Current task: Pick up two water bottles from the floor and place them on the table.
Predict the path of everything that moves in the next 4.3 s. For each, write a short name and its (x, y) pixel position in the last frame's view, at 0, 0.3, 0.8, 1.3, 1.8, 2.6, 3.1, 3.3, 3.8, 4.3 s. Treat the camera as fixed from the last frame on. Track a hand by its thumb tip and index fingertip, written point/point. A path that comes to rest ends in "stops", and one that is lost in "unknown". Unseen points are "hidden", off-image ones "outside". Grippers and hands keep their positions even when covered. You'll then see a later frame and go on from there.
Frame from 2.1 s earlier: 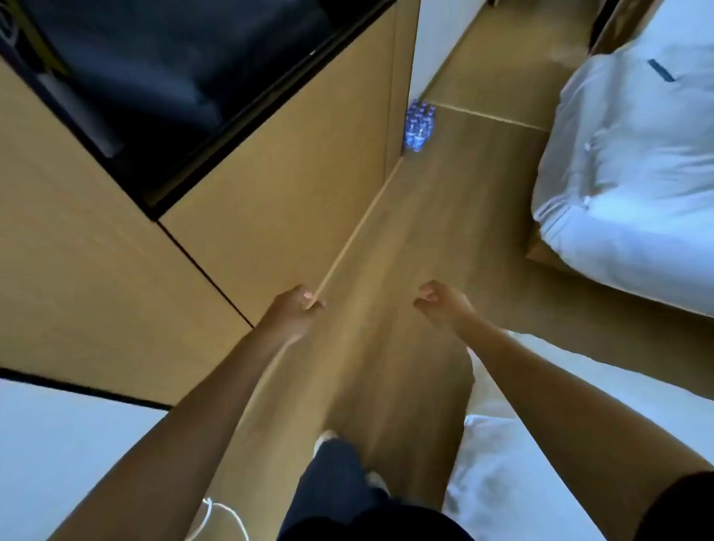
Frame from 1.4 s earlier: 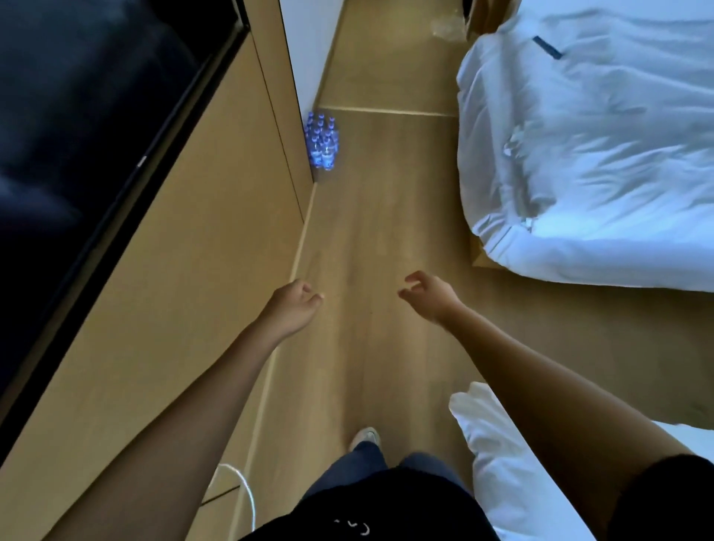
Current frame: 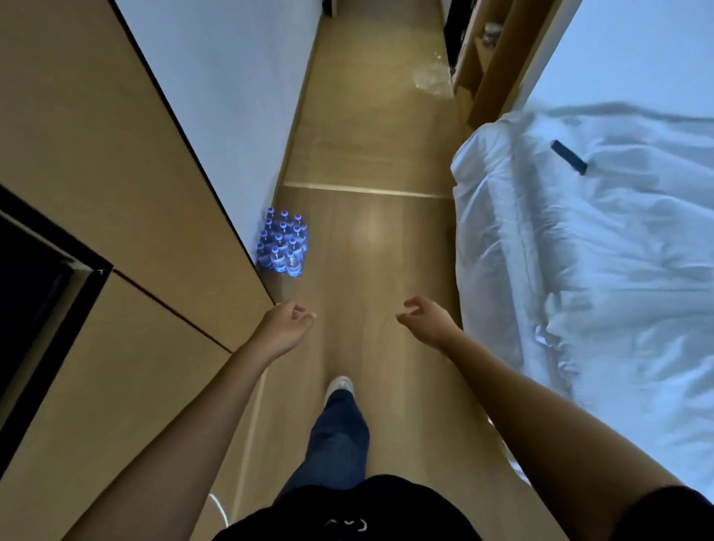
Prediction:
left hand: (313, 311)/(305, 311) (305, 222)/(299, 226) (320, 146)/(322, 153) (327, 115)/(319, 123) (305, 120)/(305, 128) (297, 166)/(296, 173) (299, 206)/(296, 212) (299, 216)/(290, 222) (303, 228)/(291, 231) (306, 223)/(299, 227)
right hand: (396, 313)/(404, 304) (380, 224)/(388, 221) (381, 141)/(384, 143) (369, 91)/(370, 95) (334, 90)/(332, 95) (302, 142)/(300, 146) (301, 189)/(295, 189) (302, 207)/(294, 206) (304, 223)/(292, 221) (305, 224)/(294, 221)

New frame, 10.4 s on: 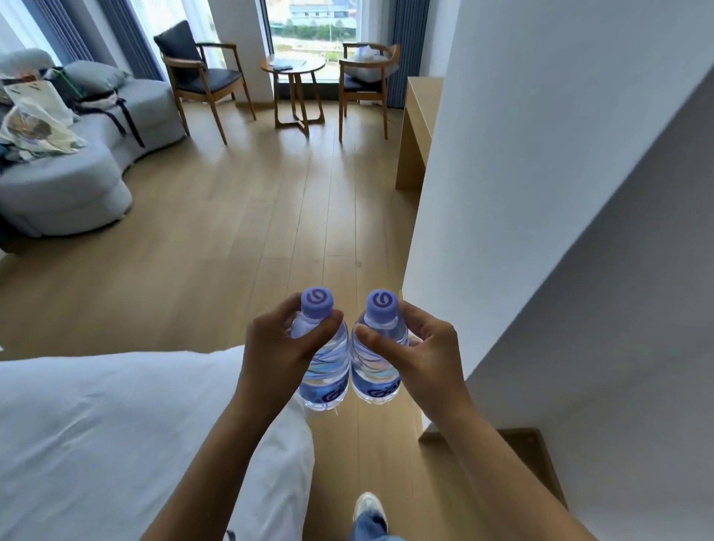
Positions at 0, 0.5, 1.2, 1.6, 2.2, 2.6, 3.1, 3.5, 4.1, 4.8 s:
small water bottle with blue cap: (321, 351) (323, 183) (356, 93) (375, 68) (399, 44) (431, 50) (457, 54) (465, 63) stops
small water bottle with blue cap: (378, 348) (357, 189) (376, 89) (393, 69) (412, 45) (442, 49) (471, 53) (479, 64) (480, 72) (479, 73)
left hand: (339, 318)/(330, 297) (335, 153)/(329, 142) (364, 72)/(363, 67) (384, 48)/(383, 43) (408, 26)/(408, 26) (440, 37)/(439, 34) (465, 42)/(463, 40) (474, 53)/(471, 52) (475, 58)/(474, 55) (472, 48)/(478, 45)
right hand: (367, 330)/(370, 300) (346, 165)/(354, 160) (370, 69)/(376, 68) (388, 50)/(393, 52) (410, 31)/(413, 32) (442, 35)/(445, 36) (472, 40)/(475, 41) (481, 51)/(483, 51) (481, 61)/(486, 58) (478, 58)/(492, 61)

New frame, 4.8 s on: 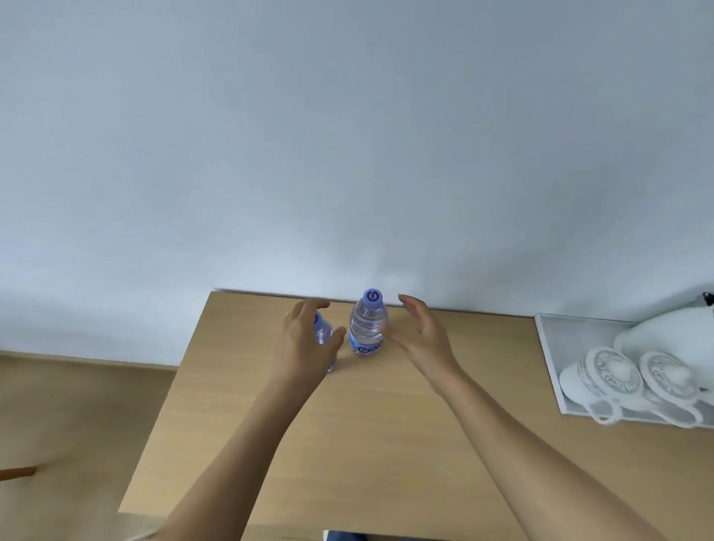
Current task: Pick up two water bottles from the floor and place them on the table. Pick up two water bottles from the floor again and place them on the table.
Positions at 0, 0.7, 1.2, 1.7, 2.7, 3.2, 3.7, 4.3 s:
left hand: (340, 327)/(328, 304) outside/(655, 509) outside unknown
right hand: (380, 325)/(397, 295) outside outside unknown

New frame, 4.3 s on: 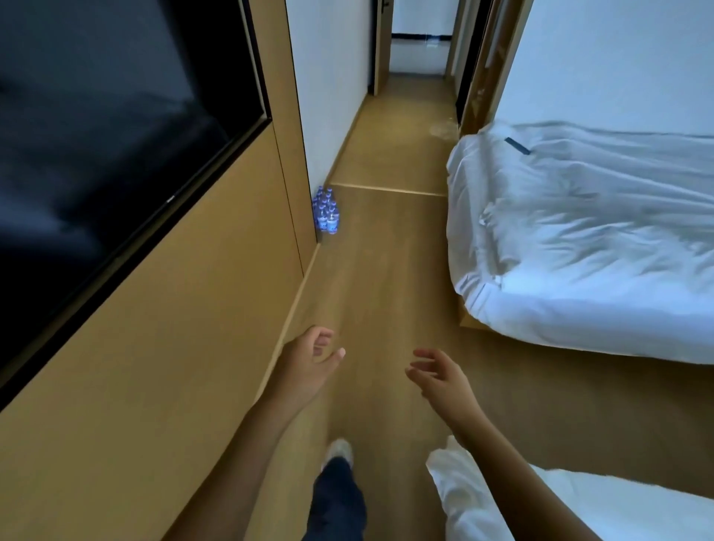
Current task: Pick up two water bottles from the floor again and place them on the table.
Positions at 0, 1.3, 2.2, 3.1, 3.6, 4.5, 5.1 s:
left hand: (342, 348)/(335, 335) (370, 121)/(365, 120) (342, 97)/(339, 96) (340, 139)/(336, 140) (339, 185)/(332, 189) (336, 210)/(329, 214) (333, 202)/(330, 206)
right hand: (407, 366)/(410, 351) (399, 126)/(401, 126) (361, 94)/(360, 95) (347, 129)/(344, 132) (344, 174)/(341, 174) (336, 212)/(331, 208) (335, 203)/(332, 202)

